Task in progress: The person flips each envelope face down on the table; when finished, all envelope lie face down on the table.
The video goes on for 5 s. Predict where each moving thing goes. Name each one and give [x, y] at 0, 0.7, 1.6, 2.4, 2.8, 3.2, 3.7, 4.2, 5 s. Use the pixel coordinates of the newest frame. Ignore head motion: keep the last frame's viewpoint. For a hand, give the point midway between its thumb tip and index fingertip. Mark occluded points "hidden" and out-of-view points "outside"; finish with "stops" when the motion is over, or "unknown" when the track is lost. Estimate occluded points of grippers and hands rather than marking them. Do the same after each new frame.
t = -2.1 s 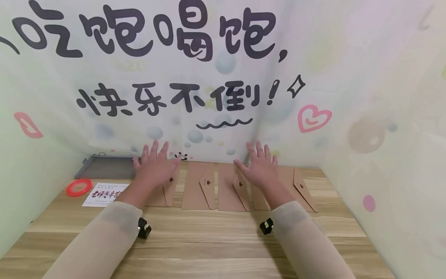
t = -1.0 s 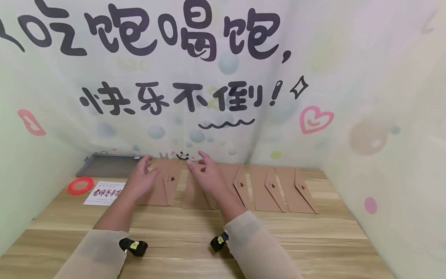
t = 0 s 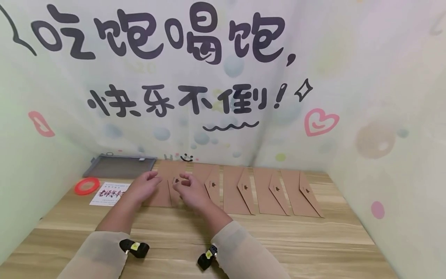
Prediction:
left hand: [159, 174] [167, 177] [169, 168] [150, 176] [151, 178] [152, 175] [175, 171] [196, 173] [195, 179]
right hand: [175, 178] [179, 177] [166, 176] [170, 178] [170, 178] [172, 176] [199, 167] [223, 171] [220, 175]

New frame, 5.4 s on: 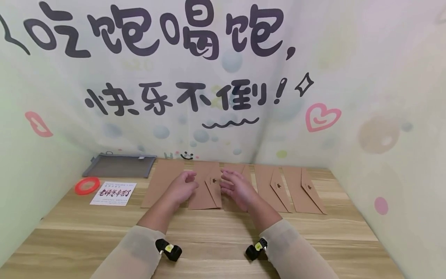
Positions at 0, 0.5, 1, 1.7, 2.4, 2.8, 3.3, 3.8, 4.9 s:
left hand: [197, 178] [205, 179] [210, 172] [208, 170] [196, 169] [188, 177] [194, 179] [202, 176] [229, 181]
right hand: [222, 172] [218, 176] [211, 177] [206, 177] [212, 179] [214, 179] [215, 174] [231, 172] [259, 182]

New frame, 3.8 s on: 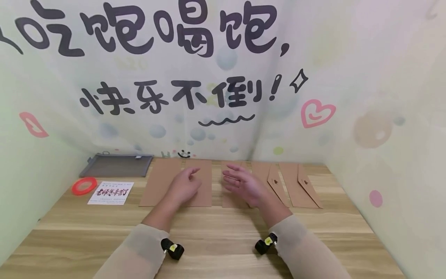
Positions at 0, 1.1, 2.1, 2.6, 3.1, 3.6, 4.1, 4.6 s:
left hand: [199, 173] [226, 178] [233, 185] [244, 184] [243, 177] [233, 171] [225, 176] [221, 177]
right hand: [228, 169] [255, 179] [255, 179] [249, 179] [243, 181] [238, 187] [247, 184] [247, 183]

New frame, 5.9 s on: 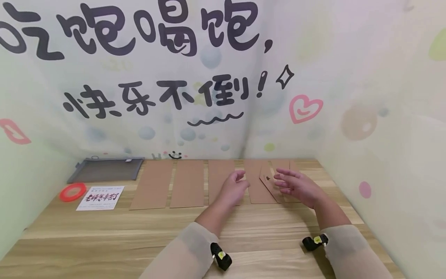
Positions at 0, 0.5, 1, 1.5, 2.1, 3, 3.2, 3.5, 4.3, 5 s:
left hand: [248, 177] [255, 182] [254, 184] [255, 185] [264, 184] [261, 177] [255, 178] [248, 182] [245, 183] [263, 187]
right hand: [278, 173] [279, 176] [277, 176] [279, 173] [269, 174] [260, 177] [264, 176] [269, 175] [268, 175] [287, 169]

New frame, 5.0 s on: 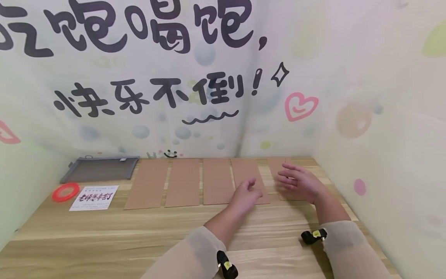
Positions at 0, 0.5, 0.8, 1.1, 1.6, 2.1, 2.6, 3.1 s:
brown paper envelope: [287, 177] [287, 177] [287, 177] [287, 177] [289, 174] [283, 171] [280, 172] [282, 178]
left hand: [258, 185] [278, 185] [283, 185] [286, 187] [289, 187] [291, 178] [286, 177] [277, 183]
right hand: [283, 167] [304, 170] [310, 174] [308, 174] [303, 173] [290, 172] [286, 176] [295, 174]

